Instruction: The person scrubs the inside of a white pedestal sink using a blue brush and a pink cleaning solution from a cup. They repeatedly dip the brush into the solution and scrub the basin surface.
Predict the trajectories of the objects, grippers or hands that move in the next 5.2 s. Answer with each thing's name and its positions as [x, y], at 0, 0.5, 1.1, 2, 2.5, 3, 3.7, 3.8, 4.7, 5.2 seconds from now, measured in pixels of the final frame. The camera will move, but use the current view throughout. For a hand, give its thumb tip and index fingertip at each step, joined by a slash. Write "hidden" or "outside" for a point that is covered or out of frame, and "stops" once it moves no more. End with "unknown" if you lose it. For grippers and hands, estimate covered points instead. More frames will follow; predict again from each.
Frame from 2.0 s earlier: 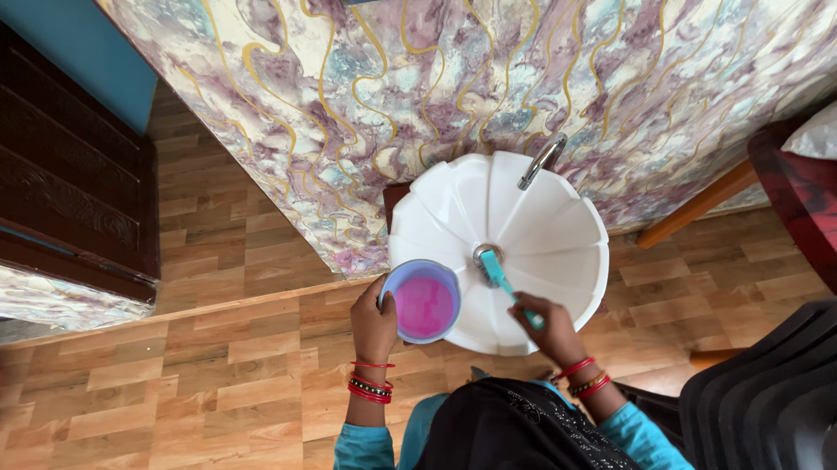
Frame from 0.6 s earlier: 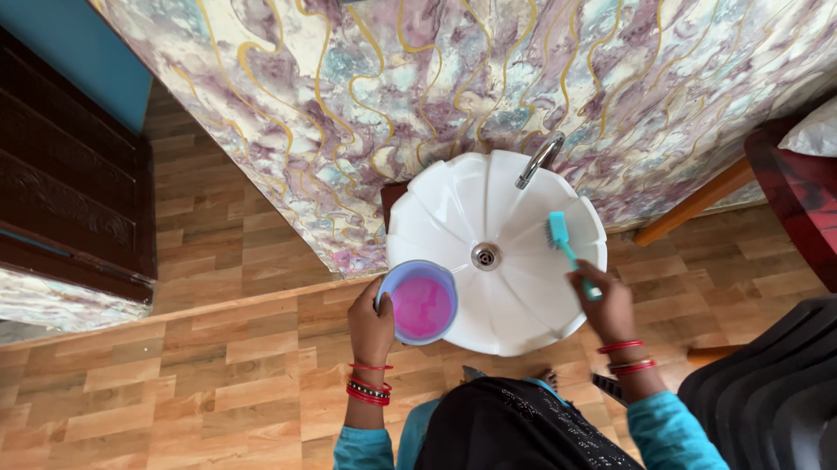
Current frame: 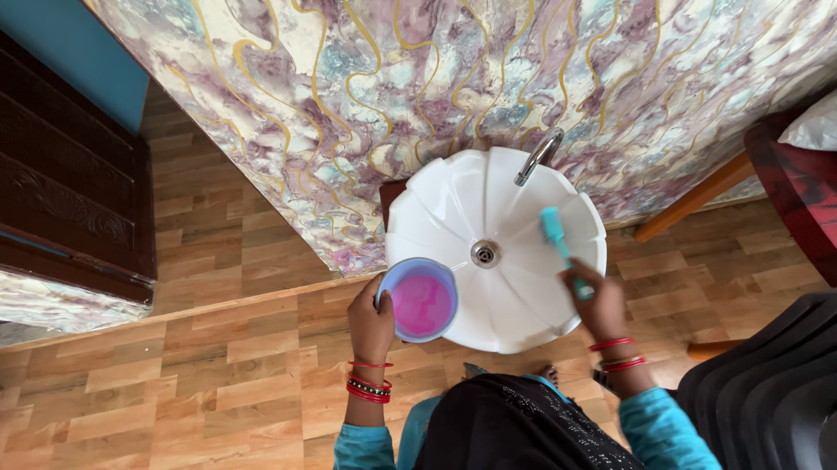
turquoise scrub brush: [565, 253] [570, 250] [554, 260] [567, 270] [516, 289] [510, 284] [505, 313] [504, 309] [505, 322] [549, 312]
lavender plastic cup: [418, 300] [417, 303] [419, 301] [417, 302] [420, 301] [420, 301] [420, 299] [420, 299] [467, 274] [524, 267]
left hand: [385, 291]/[384, 271] [385, 292]/[383, 274] [386, 291]/[384, 272] [385, 295]/[382, 275] [387, 291]/[386, 271] [388, 291]/[386, 271] [388, 289]/[386, 271] [387, 291]/[386, 271] [431, 268]/[429, 247] [501, 285]/[486, 255]
right hand: [564, 280]/[567, 268] [568, 274]/[573, 264] [552, 286]/[553, 280] [570, 288]/[575, 275] [521, 309]/[523, 298] [511, 301]/[516, 293] [511, 331]/[514, 323] [509, 329]/[513, 322] [507, 300]/[489, 316] [543, 288]/[532, 300]

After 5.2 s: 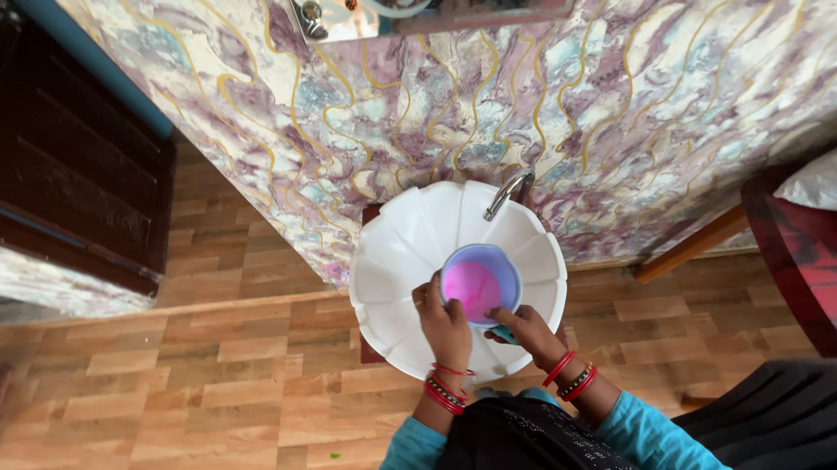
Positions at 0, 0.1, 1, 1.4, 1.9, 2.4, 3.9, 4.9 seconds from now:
turquoise scrub brush: [502, 332] [510, 327] [532, 310] [494, 304] [468, 305] [487, 286] [450, 318] [433, 310]
lavender plastic cup: [479, 285] [490, 279] [505, 261] [508, 251] [570, 254] [546, 292] [569, 278] [572, 279]
left hand: [451, 301]/[439, 271] [465, 299]/[448, 267] [506, 295]/[524, 298] [501, 298]/[510, 299] [470, 307]/[482, 304] [498, 279]/[496, 292] [463, 332]/[446, 311] [427, 313]/[425, 313]
right hand: [497, 307]/[488, 318] [506, 304]/[498, 314] [533, 280]/[526, 292] [535, 268]/[526, 281] [601, 259]/[599, 275] [578, 284]/[580, 298] [602, 282]/[608, 266] [605, 286]/[612, 272]

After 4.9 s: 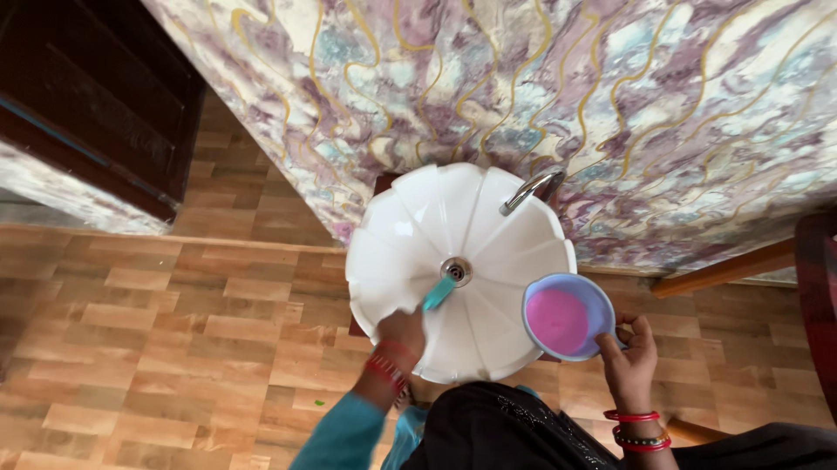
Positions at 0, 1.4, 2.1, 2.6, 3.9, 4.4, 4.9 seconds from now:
turquoise scrub brush: [422, 311] [376, 313] [373, 311] [370, 321] [407, 294] [417, 345] [415, 329]
left hand: [416, 313]/[415, 311] [369, 326]/[377, 312] [361, 315]/[370, 306] [360, 330]/[372, 314] [405, 294]/[403, 302] [393, 382]/[408, 338] [399, 358]/[408, 334]

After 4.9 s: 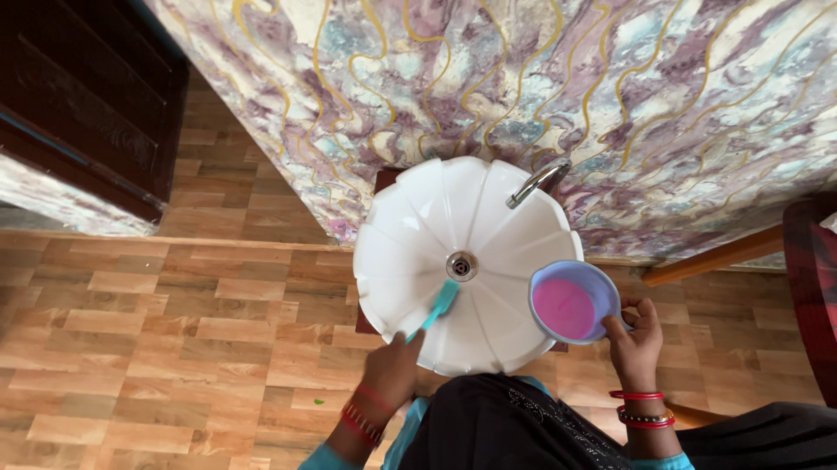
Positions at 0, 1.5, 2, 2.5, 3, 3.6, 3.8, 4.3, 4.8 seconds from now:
turquoise scrub brush: [426, 325] [455, 285] [451, 283] [435, 288] [429, 328] [430, 343] [441, 298] [415, 288] [404, 294]
left hand: [411, 355]/[419, 331] [452, 305]/[452, 301] [444, 309]/[448, 295] [426, 313]/[434, 299] [412, 359]/[424, 335] [415, 369]/[426, 348] [435, 326]/[442, 306] [401, 311]/[412, 289] [396, 314]/[403, 302]

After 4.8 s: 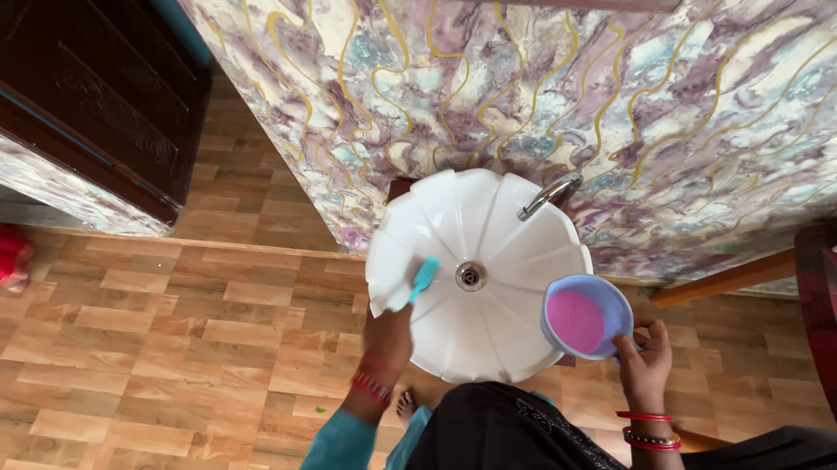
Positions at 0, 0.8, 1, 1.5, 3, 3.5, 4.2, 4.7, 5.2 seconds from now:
turquoise scrub brush: [412, 299] [441, 284] [422, 320] [435, 309] [455, 290] [457, 281] [473, 240] [478, 226] [491, 256]
left hand: [403, 318]/[410, 307] [436, 301]/[439, 295] [416, 340]/[420, 333] [431, 317]/[433, 319] [449, 309]/[455, 305] [453, 299]/[456, 291] [474, 265]/[471, 250] [474, 257]/[476, 236] [479, 283]/[489, 271]

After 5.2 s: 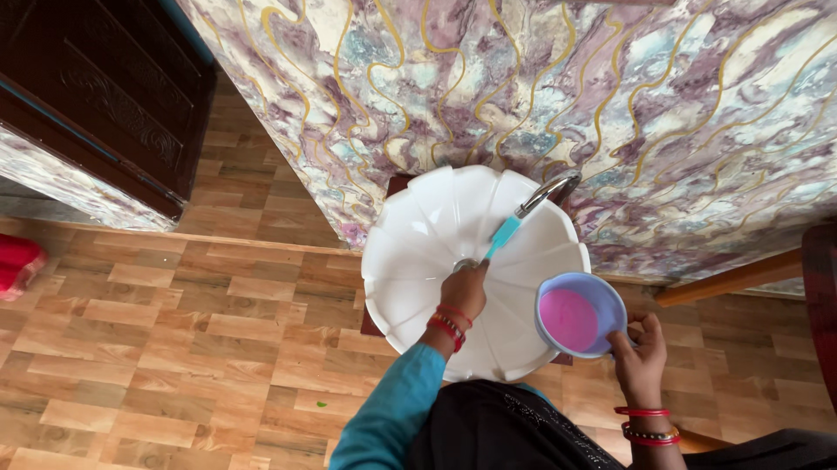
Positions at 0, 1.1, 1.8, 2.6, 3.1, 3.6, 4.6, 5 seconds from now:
turquoise scrub brush: [488, 256] [480, 286] [505, 296] [461, 304] [454, 314] [438, 318] [435, 369] [456, 336]
left hand: [475, 283]/[485, 270] [467, 310]/[479, 287] [488, 322]/[501, 300] [448, 324]/[459, 308] [438, 334]/[453, 316] [417, 335]/[435, 320] [419, 395]/[434, 377] [448, 358]/[455, 351]

